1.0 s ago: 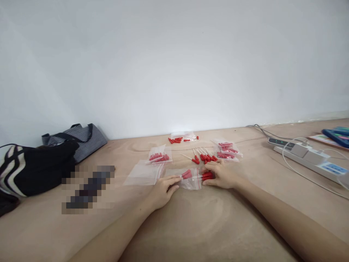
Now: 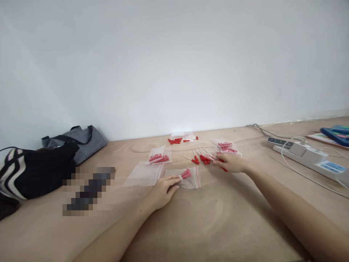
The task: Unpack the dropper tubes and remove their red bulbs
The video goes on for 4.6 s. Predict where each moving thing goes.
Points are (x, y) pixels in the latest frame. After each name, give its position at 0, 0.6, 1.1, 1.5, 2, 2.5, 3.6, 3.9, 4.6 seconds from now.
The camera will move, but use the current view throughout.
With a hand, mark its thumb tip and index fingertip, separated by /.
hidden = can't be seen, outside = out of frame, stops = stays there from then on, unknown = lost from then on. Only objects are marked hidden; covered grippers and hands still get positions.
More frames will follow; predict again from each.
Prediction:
clear zip bag: (188, 179) (188, 180) (188, 179) (188, 179) (187, 178) (187, 179) (185, 180) (158, 168) (151, 175)
bunch of red-bulb droppers: (217, 163) (201, 160) (190, 158) (193, 159) (193, 159) (193, 159) (193, 159) (193, 159) hidden
bunch of red-bulb droppers: (184, 175) (184, 175) (184, 175) (184, 175) (184, 175) (189, 179) (202, 157) (202, 157) hidden
left hand: (178, 186)/(184, 180) (178, 187)/(185, 181) (178, 186)/(184, 180) (178, 186)/(185, 180) (178, 187)/(184, 181) (178, 187)/(182, 178) (175, 182)/(182, 181) (147, 171)/(151, 170) (153, 176)/(157, 170)
right hand: (215, 162)/(218, 167) (193, 155)/(192, 156) (190, 156)/(194, 157) (197, 179)/(196, 181) (191, 180)/(189, 176) (192, 182)/(192, 181) (198, 156)/(201, 159) (198, 156)/(201, 158) (188, 159)/(190, 161)

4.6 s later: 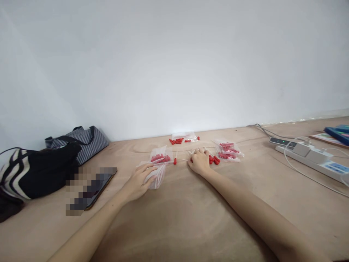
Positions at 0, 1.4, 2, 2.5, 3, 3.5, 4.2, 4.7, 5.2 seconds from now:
clear zip bag: (160, 156) (160, 156) (160, 156) (161, 155) (171, 156) (185, 174) (180, 173) stops
left hand: (154, 176)/(159, 170) (172, 153)/(172, 150) (151, 175)/(148, 161) (152, 163)/(155, 162) (169, 158)/(170, 160) (191, 182)/(186, 192) (189, 183)/(187, 190) (189, 183)/(189, 188) (187, 180)/(187, 187)
right hand: (189, 159)/(192, 161) (208, 163)/(207, 165) (204, 166)/(204, 168) (205, 166)/(204, 168) (206, 167)/(204, 169) (202, 184)/(196, 181) (194, 178)/(195, 180) (194, 178)/(195, 183) (194, 179)/(194, 185)

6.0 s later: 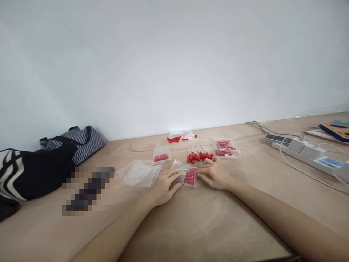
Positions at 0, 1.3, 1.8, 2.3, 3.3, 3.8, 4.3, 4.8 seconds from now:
bunch of red-bulb droppers: (187, 180) (188, 179) (200, 177) (215, 163) hidden hidden hidden (185, 156)
left hand: (180, 185)/(183, 175) (177, 185)/(180, 181) stops
right hand: (199, 175)/(199, 179) (191, 184)/(193, 182) (203, 183)/(201, 175) (219, 167)/(216, 165) (193, 164)/(194, 169) (197, 176)/(197, 179) (194, 180)/(190, 179) (195, 180)/(191, 178)

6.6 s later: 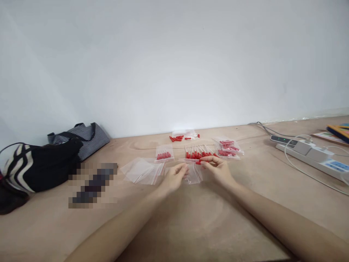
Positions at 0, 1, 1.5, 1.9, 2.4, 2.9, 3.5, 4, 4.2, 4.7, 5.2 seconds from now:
clear zip bag: (189, 173) (184, 175) (184, 177) (187, 185) (179, 184) (148, 169) (138, 165) (138, 162) stops
clear zip bag of droppers: (164, 152) (164, 152) (164, 152) (164, 152) (164, 152) (164, 152) (164, 152) (163, 148) (163, 148) (163, 148) (162, 142)
bunch of red-bulb droppers: (195, 162) hidden hidden (182, 156) stops
stack of empty zip bags: (143, 172) (143, 172) (143, 172) (143, 172) (143, 172) (148, 173) (137, 167) (133, 165) stops
right hand: (202, 162)/(202, 161) (194, 175)/(200, 178) (197, 179)/(202, 183) (203, 178)/(197, 172) (199, 176)/(196, 176) (199, 178)/(198, 179) stops

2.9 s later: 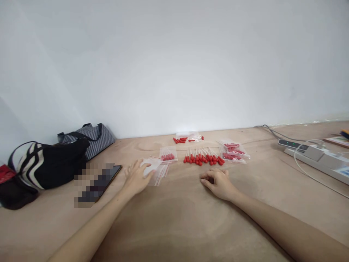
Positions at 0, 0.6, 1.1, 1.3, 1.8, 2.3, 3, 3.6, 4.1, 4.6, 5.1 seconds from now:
clear zip bag: (153, 170) (144, 165) (144, 162) stops
clear zip bag of droppers: (168, 154) (168, 154) (167, 149) (167, 149) (167, 149) (166, 143) (182, 178) (185, 180) (184, 186) (183, 183) (184, 186)
stack of empty zip bags: (153, 173) (142, 168) (137, 165) (137, 165) (137, 165) (137, 165) (144, 165) stops
left hand: (153, 171)/(150, 166) (160, 166)/(151, 159) (170, 156)/(169, 153) (170, 154)/(169, 151) (169, 149)/(161, 145) (168, 143)/(166, 144) (155, 172)/(150, 162) (183, 191)/(187, 177) (188, 196)/(190, 178) (188, 192)/(188, 178) (191, 177)/(199, 179)
right hand: (203, 180)/(202, 182) (204, 181)/(202, 181) (203, 181)/(202, 182) (203, 181)/(203, 182) (203, 181)/(202, 182) (204, 182)/(203, 183) (201, 177)/(202, 178) (198, 179)/(196, 175) (195, 181)/(201, 186) (196, 184)/(198, 173) (196, 185)/(198, 170)

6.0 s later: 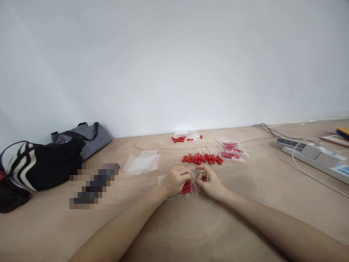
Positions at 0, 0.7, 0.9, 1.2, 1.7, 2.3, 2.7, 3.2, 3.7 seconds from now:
bunch of red-bulb droppers: hidden hidden hidden hidden hidden hidden (188, 186) (192, 184) (197, 184)
left hand: (189, 177)/(191, 183) (190, 178)/(192, 185) (189, 179)/(190, 186) (188, 177)/(191, 179) (184, 199)/(187, 180) (182, 195)/(184, 176) stops
right hand: (196, 182)/(194, 171) (195, 181)/(196, 184) (195, 182)/(197, 186) (198, 181)/(195, 183) (197, 185)/(191, 188) (192, 188)/(184, 179) (192, 199)/(190, 187) (195, 191)/(192, 186) (197, 194)/(197, 188)

